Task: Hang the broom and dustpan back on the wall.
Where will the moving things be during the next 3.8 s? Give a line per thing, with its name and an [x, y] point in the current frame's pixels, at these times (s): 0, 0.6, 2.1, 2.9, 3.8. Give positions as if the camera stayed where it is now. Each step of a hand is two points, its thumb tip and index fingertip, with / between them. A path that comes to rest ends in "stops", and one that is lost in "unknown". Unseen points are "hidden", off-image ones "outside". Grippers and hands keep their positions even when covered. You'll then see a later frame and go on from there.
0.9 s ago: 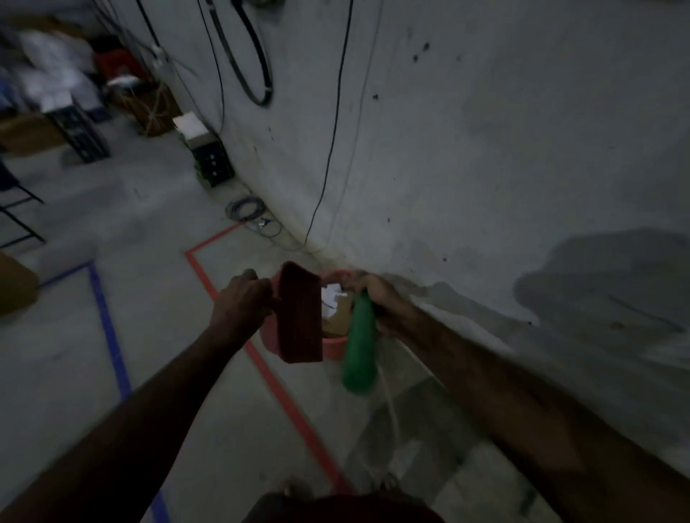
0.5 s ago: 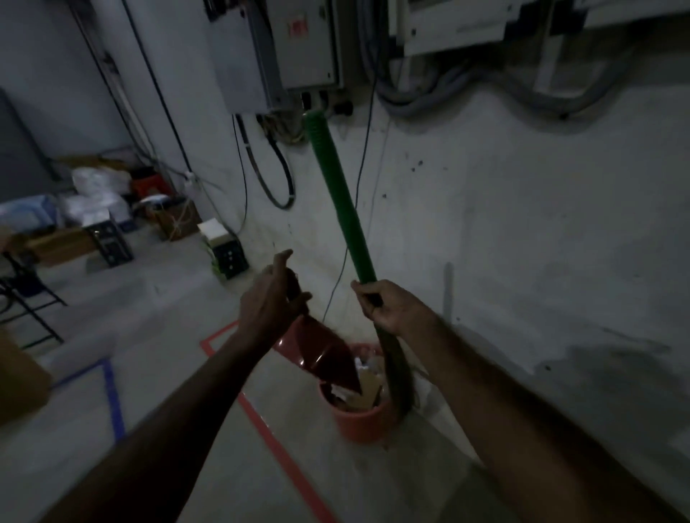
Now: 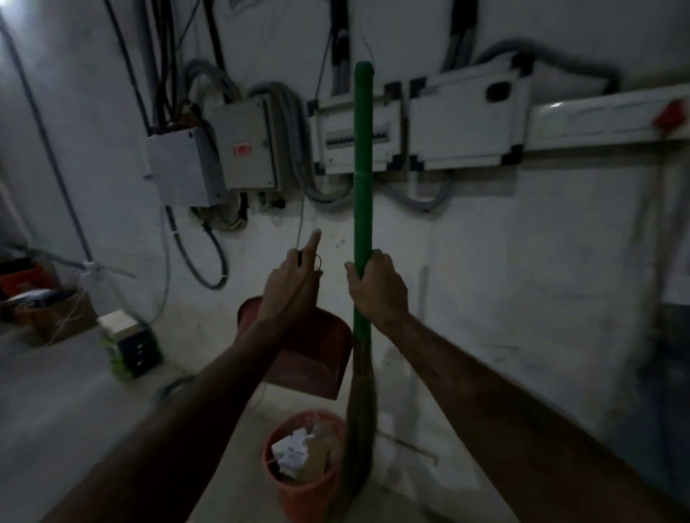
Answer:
green-handled broom: [362, 264] outside outside outside outside
red plastic dustpan: [302, 347] [575, 291] outside outside outside
left hand: [318, 274]/[310, 230] [619, 144]/[636, 97] outside outside outside
right hand: [348, 260]/[367, 261] outside outside outside outside

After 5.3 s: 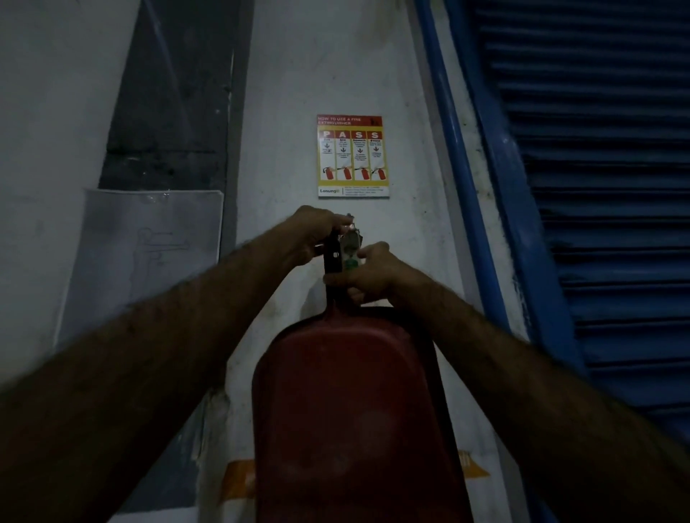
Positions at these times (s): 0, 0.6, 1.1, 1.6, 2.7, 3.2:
red plastic dustpan: [350, 404] [393, 404] [358, 390] [370, 386] [340, 398] [357, 398]
left hand: [344, 231]/[351, 225] [347, 239]/[353, 230] [357, 234]/[354, 234] [360, 237]/[348, 240] [342, 254]/[343, 257] [352, 280]/[344, 254]
right hand: [327, 276]/[365, 251] [354, 278]/[362, 259] [363, 241]/[365, 236] [365, 234]/[366, 235] [348, 237]/[349, 236] [348, 261]/[347, 243]

